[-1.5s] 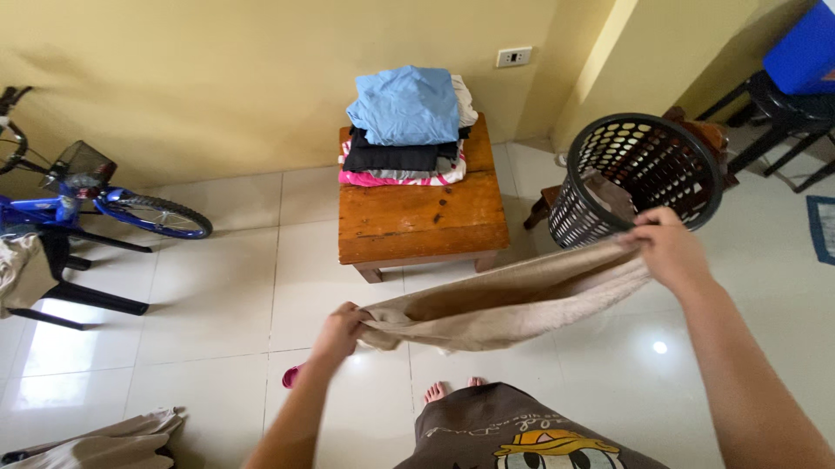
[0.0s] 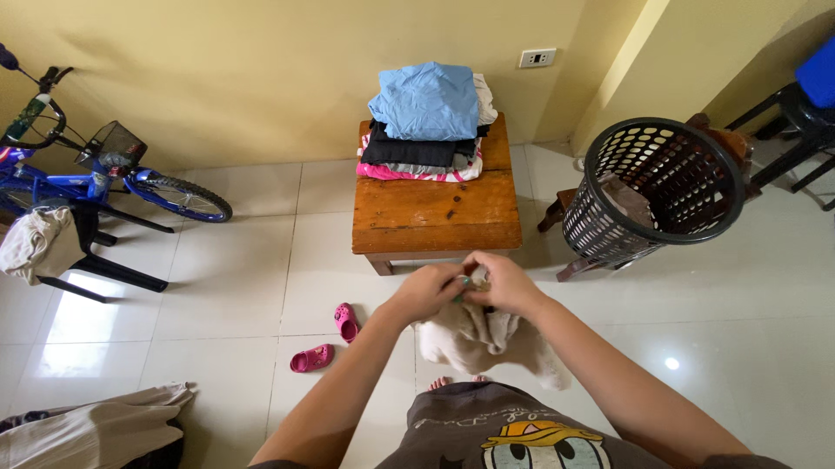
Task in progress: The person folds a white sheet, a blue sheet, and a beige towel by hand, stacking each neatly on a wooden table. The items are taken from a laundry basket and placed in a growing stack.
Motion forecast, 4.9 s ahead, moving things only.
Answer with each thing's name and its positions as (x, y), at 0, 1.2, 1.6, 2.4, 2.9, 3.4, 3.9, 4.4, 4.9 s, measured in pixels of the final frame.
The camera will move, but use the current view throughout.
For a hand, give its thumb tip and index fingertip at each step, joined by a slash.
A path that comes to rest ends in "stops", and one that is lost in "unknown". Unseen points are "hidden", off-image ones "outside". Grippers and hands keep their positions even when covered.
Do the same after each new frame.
beige towel: (480, 332) (480, 333) (485, 328) (436, 295) (430, 297) (433, 302) (386, 288) (420, 297) (469, 311)
left hand: (458, 283)/(457, 278) (448, 299)/(460, 291) (458, 299)/(463, 290) (276, 262)/(273, 248) (275, 246)/(276, 234) (269, 243)/(271, 230) (227, 259)/(226, 250) (245, 279)/(246, 274) (293, 272)/(296, 267)
right hand: (462, 298)/(466, 276) (481, 317)/(474, 313) (487, 288)/(482, 289) (582, 298)/(581, 292) (581, 304)/(584, 302) (626, 300)/(619, 296) (585, 294)/(568, 295) (607, 291)/(609, 281) (645, 255)/(641, 250)

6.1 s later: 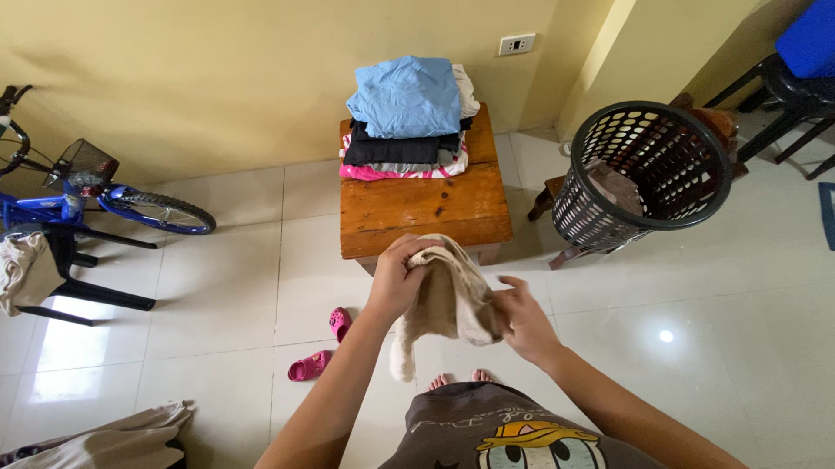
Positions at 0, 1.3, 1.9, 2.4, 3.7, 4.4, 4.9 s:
beige towel: (444, 297) (468, 311) (474, 333) (457, 251) (409, 149) (416, 222) (421, 223)
left hand: (424, 269)/(440, 245) (377, 287)/(384, 284) (391, 297)/(417, 310) (396, 257)/(396, 250) (348, 182)/(348, 166) (364, 218)/(355, 212) (387, 230)/(382, 244)
right hand: (497, 326)/(487, 304) (550, 289)/(537, 282) (542, 293)/(527, 293) (536, 242)/(527, 228) (471, 166)/(470, 151) (469, 206)/(477, 195) (464, 219)/(468, 227)

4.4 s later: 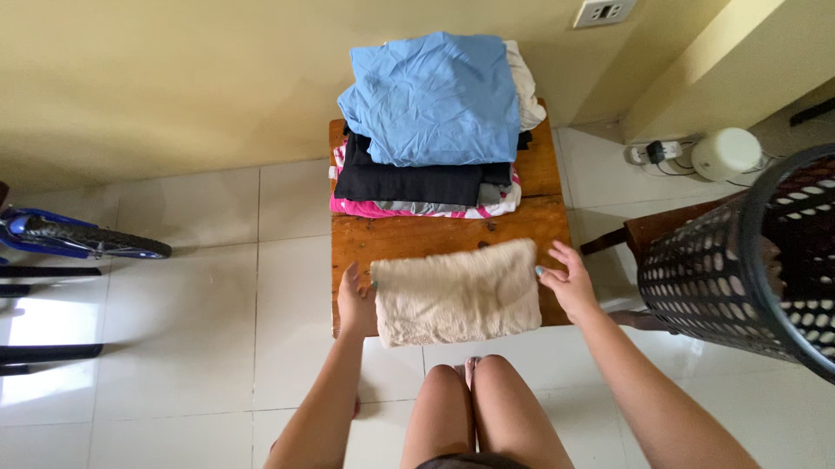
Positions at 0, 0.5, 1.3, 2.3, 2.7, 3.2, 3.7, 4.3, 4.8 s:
beige towel: (457, 294) (458, 283) (452, 112) (437, 74) stops
left hand: (377, 285)/(362, 272) (410, 298)/(401, 312) (357, 130)/(343, 125) outside outside outside outside/(139, 325) outside/(113, 312) outside/(141, 306)
right hand: (539, 275)/(550, 254) (523, 282)/(524, 286) (571, 131)/(559, 105) outside unknown

